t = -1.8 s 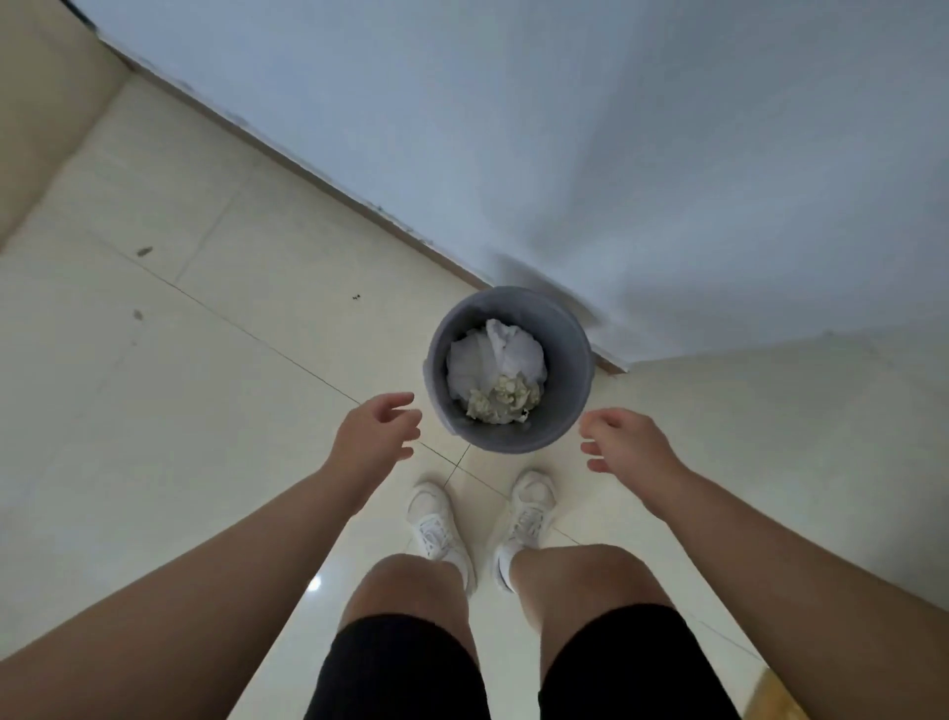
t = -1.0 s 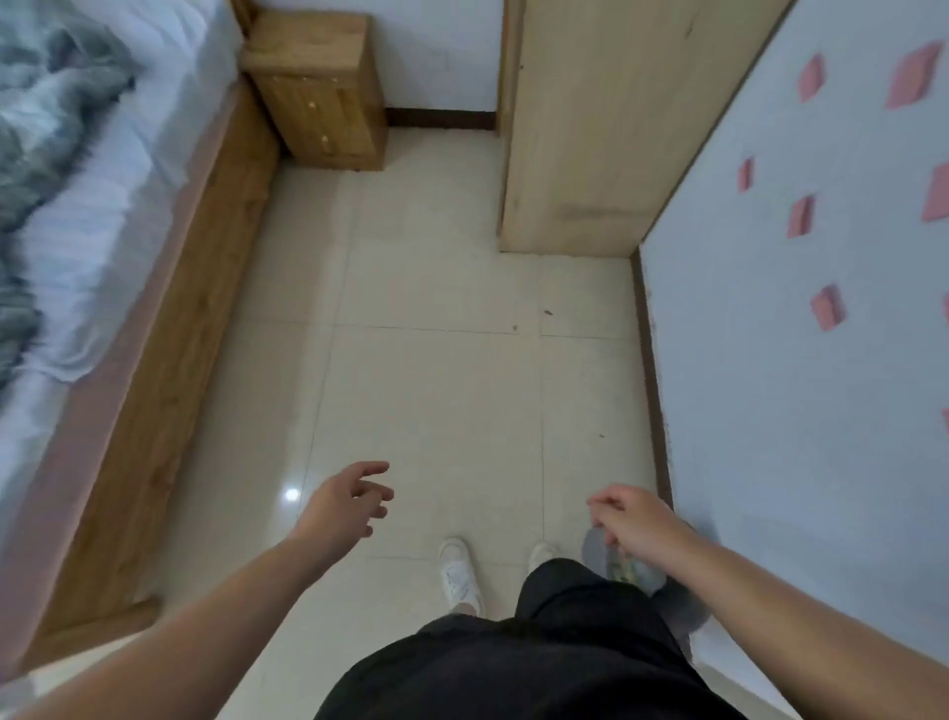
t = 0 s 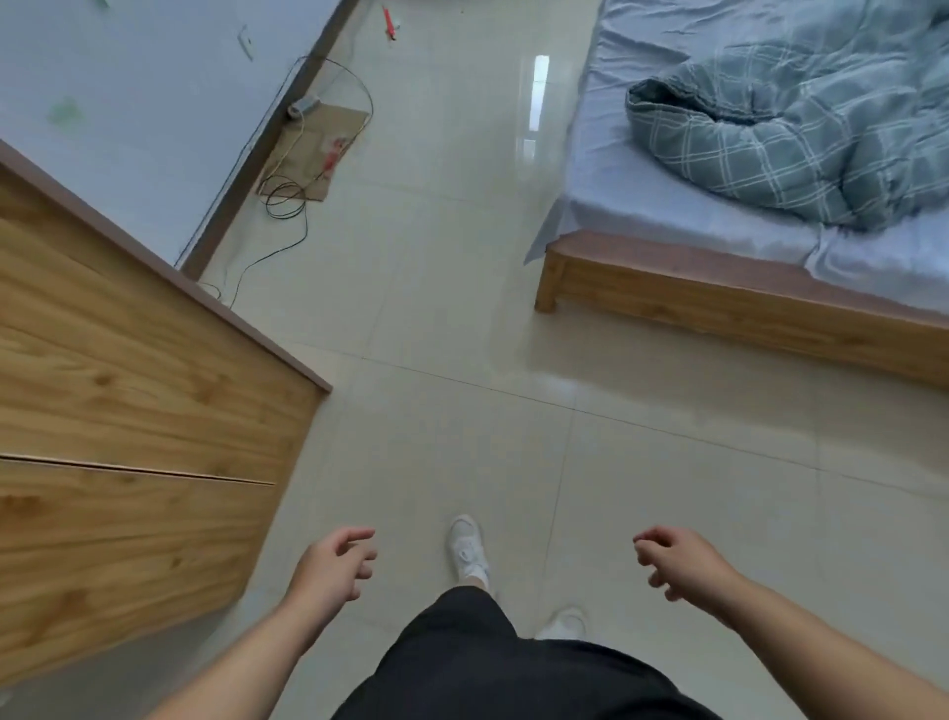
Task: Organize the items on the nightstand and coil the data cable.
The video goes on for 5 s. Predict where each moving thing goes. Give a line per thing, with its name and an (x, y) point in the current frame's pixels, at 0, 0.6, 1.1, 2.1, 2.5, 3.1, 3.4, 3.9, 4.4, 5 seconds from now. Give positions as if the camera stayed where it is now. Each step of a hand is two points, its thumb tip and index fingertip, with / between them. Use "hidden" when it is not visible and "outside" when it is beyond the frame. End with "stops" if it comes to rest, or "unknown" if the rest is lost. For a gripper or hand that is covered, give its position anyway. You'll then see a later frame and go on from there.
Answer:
left hand: (360, 554)/(372, 540) (359, 358)/(369, 354) (342, 214)/(347, 215) outside outside outside outside outside outside outside
right hand: (645, 551)/(635, 556) (574, 365)/(567, 372) (511, 100)/(504, 104) outside outside outside outside outside outside outside

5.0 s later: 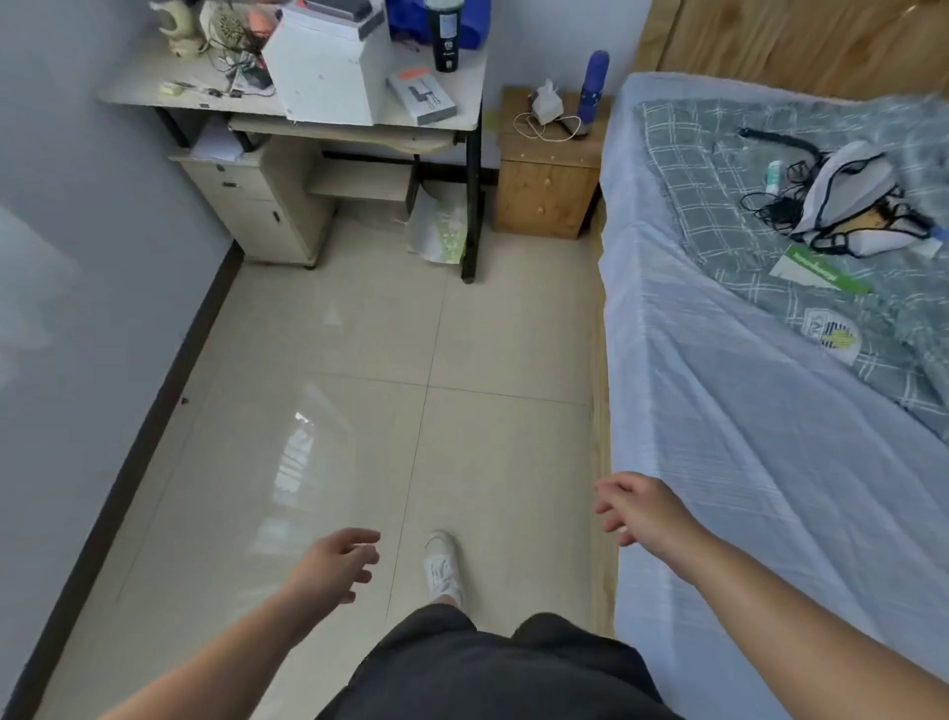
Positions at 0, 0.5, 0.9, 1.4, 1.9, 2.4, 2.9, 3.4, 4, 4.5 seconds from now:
blue water bottle: (592, 86) (592, 86) (592, 86) (592, 86) (592, 86) (592, 86) (591, 83) (582, 59) (553, 54) (557, 51)
white tissue pack: (547, 104) (547, 104) (547, 104) (547, 104) (547, 104) (547, 104) (544, 101) (543, 116) (562, 112) (598, 83)
left hand: (368, 557)/(382, 545) (450, 300)/(458, 294) (463, 245)/(471, 242) (510, 117)/(517, 119) (541, 57)/(544, 60) (560, 44)/(561, 51) (556, 82)/(533, 93) (555, 101)/(525, 98) (574, 96)/(550, 90) (602, 82)/(587, 83)
right hand: (605, 487)/(594, 493) (656, 413)/(649, 406) (641, 214)/(631, 215) (646, 148)/(636, 149) (650, 117)/(646, 118) (639, 45)/(633, 47) (581, 62)/(598, 60) (571, 44)/(583, 38) (543, 43)/(556, 41) (606, 32)/(604, 40)

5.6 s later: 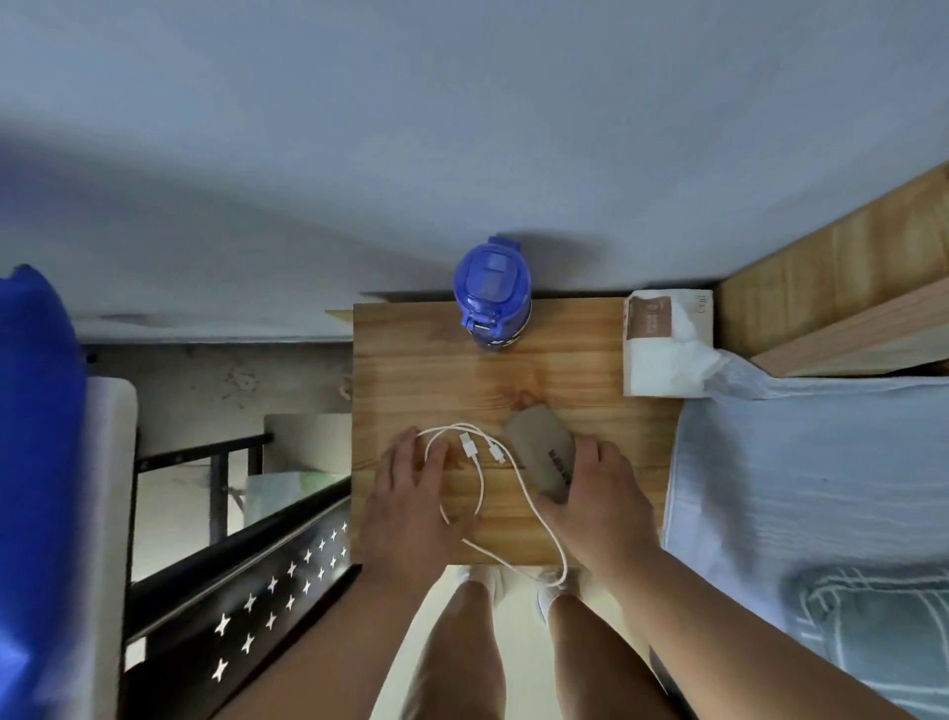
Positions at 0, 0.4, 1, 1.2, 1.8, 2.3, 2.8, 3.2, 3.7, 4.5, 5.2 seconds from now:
gray-brown glasses case: (550, 460) (575, 340) (588, 336) (604, 353) stops
white data cable: (486, 497) (486, 497) (500, 491) (502, 490) (533, 493) hidden hidden hidden hidden hidden hidden
left hand: (479, 518)/(441, 440) (466, 505)/(450, 441) (458, 480)/(446, 455) (462, 484)/(440, 476) (509, 480)/(529, 455) (482, 602)/(511, 706) unknown
right hand: (528, 490)/(571, 448) (546, 374)/(607, 340) (564, 365)/(621, 329) (552, 401)/(561, 375) (539, 503)/(536, 523) unknown

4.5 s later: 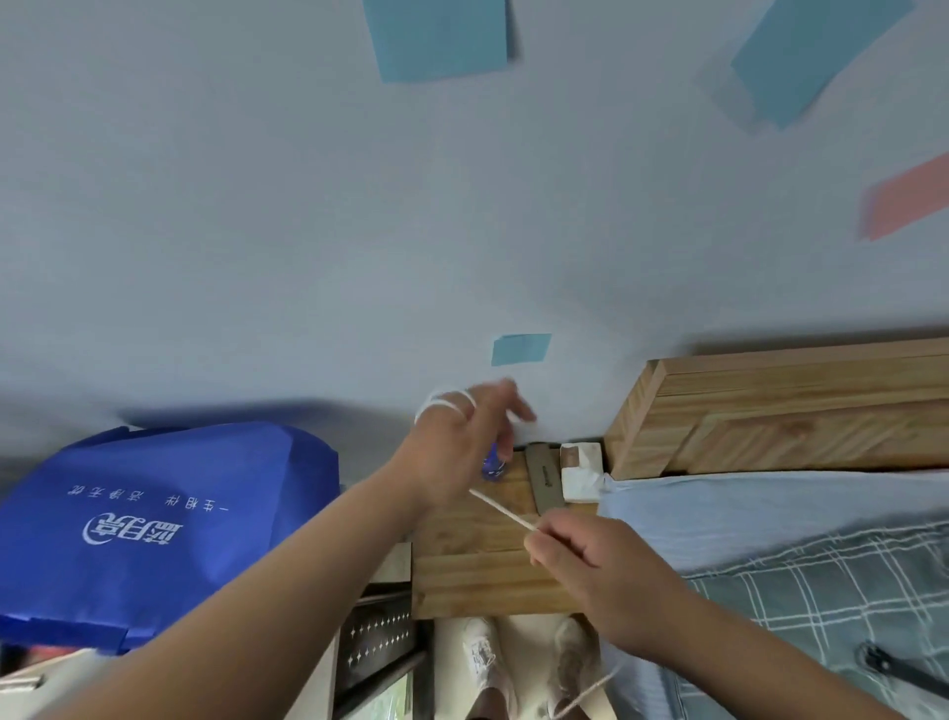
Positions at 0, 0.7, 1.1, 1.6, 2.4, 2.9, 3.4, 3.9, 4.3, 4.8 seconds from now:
white data cable: (477, 468) (509, 515) (463, 480) (516, 525) (492, 565) (541, 514) (512, 438) (565, 499) (569, 507) (566, 537)
left hand: (503, 380)/(525, 431) (515, 377)/(581, 425) (506, 432)/(508, 496) (560, 434)/(588, 530) (549, 456)/(560, 554) (515, 425)/(518, 519) (453, 367)/(493, 415) (565, 474)/(564, 516) (535, 435)/(558, 521) (562, 502)/(575, 507)
right hand: (533, 537)/(542, 564) (507, 484)/(527, 541) (526, 552)/(544, 588) (509, 487)/(510, 532) (509, 545)/(517, 567) (564, 494)/(555, 520) (502, 515)/(515, 575) (548, 545)/(554, 556) (533, 518)/(559, 456) (545, 515)/(577, 512)

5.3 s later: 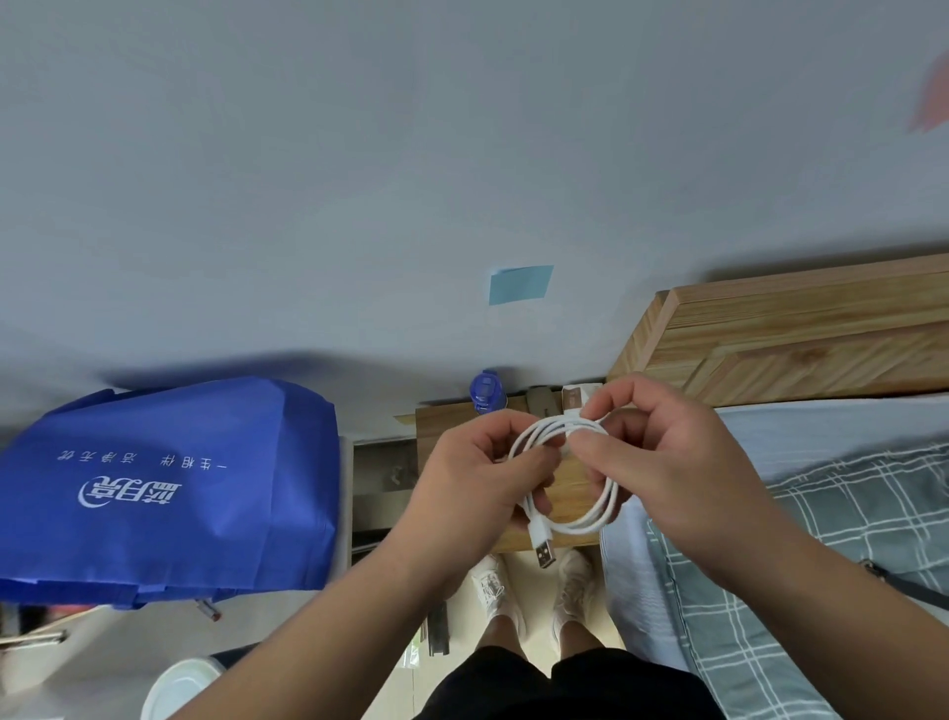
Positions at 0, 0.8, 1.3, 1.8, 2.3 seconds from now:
white data cable: (565, 475) (552, 469) (544, 489) (502, 458) (509, 443)
left hand: (552, 448)/(561, 442) (531, 457)/(544, 430) (523, 493)/(531, 486) (496, 472)/(494, 473) (511, 457)/(507, 459)
right hand: (572, 435)/(583, 426) (572, 454)/(567, 416) (559, 478)/(555, 471) (592, 507)/(589, 515) (576, 534)/(574, 539)

